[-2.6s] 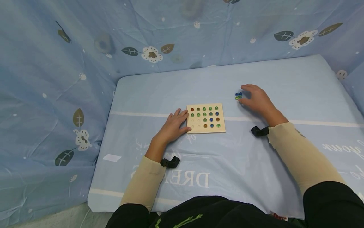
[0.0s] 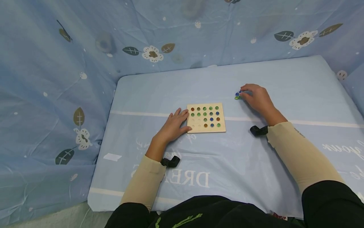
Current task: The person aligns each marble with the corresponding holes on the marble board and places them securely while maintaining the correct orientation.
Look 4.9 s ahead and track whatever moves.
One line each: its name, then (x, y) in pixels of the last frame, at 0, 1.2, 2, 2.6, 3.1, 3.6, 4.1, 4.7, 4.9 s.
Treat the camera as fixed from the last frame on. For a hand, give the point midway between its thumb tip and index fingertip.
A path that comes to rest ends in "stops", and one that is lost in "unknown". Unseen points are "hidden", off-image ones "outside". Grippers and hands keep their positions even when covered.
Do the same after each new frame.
blue glass marble: (241, 92) (205, 114) (199, 119) stops
right hand: (239, 92) (202, 114) (196, 119) (196, 120) (202, 113) (219, 101) (234, 96) (238, 97) (238, 98)

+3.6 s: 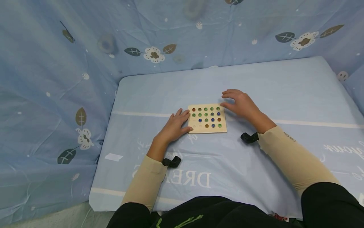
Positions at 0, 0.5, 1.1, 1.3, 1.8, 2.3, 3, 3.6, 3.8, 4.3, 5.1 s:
green glass marble: hidden hidden (241, 98) (241, 98) (241, 97) (242, 95) (221, 104) (205, 117) (203, 121) (201, 125) (200, 126)
right hand: (220, 102) (235, 96) (240, 98) (239, 98) (239, 98) (240, 95) (220, 104) (204, 119) (201, 122) (199, 125) (201, 121)

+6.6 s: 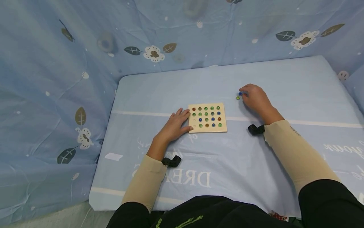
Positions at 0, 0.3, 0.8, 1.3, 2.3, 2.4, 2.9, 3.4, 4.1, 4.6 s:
blue glass marble: (240, 94) (240, 94) (241, 95) (243, 92) (207, 108) (205, 110) (196, 117) (194, 119) stops
right hand: (241, 93) (239, 94) (240, 95) (241, 94) (205, 110) (202, 112) (194, 119) (192, 119) (203, 110) (227, 97)

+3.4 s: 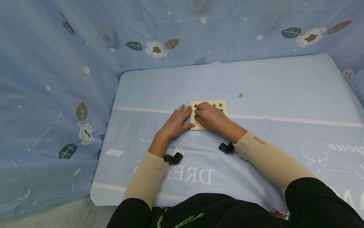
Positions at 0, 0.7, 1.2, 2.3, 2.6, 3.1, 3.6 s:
yellow-green glass marble: (241, 96) (241, 96) hidden (241, 96) (241, 96) (224, 99) (208, 112)
right hand: (194, 117) (206, 108) (230, 95) (239, 96) (239, 96) (223, 100) (205, 114)

